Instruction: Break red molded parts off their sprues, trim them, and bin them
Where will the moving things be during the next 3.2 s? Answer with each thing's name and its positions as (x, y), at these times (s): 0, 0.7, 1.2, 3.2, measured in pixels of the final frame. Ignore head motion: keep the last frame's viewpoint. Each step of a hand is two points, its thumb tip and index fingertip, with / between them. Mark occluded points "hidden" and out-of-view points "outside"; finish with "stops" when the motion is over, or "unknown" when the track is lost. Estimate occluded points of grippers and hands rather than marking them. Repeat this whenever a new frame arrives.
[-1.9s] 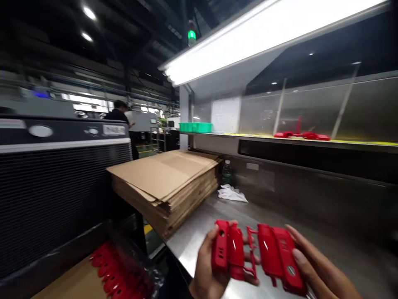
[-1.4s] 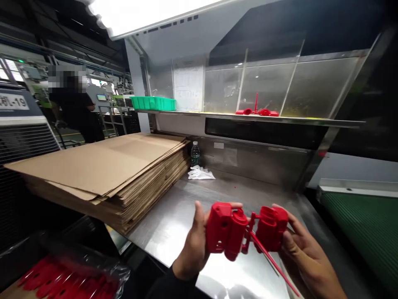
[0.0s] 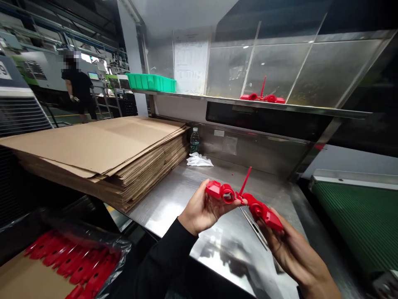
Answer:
red molded plastic housing: (220, 192) (200, 197) (205, 212) (257, 283)
red molded plastic housing: (265, 213) (241, 206) (248, 225) (244, 224)
red plastic sprue: (241, 194) (219, 196) (226, 222) hidden
left hand: (213, 180)/(230, 190) (206, 196)/(215, 192) (208, 196)/(218, 196) (251, 259)/(245, 235)
right hand: (273, 213)/(262, 207) (264, 203)/(249, 203) (252, 234)/(247, 217) (295, 231)/(295, 223)

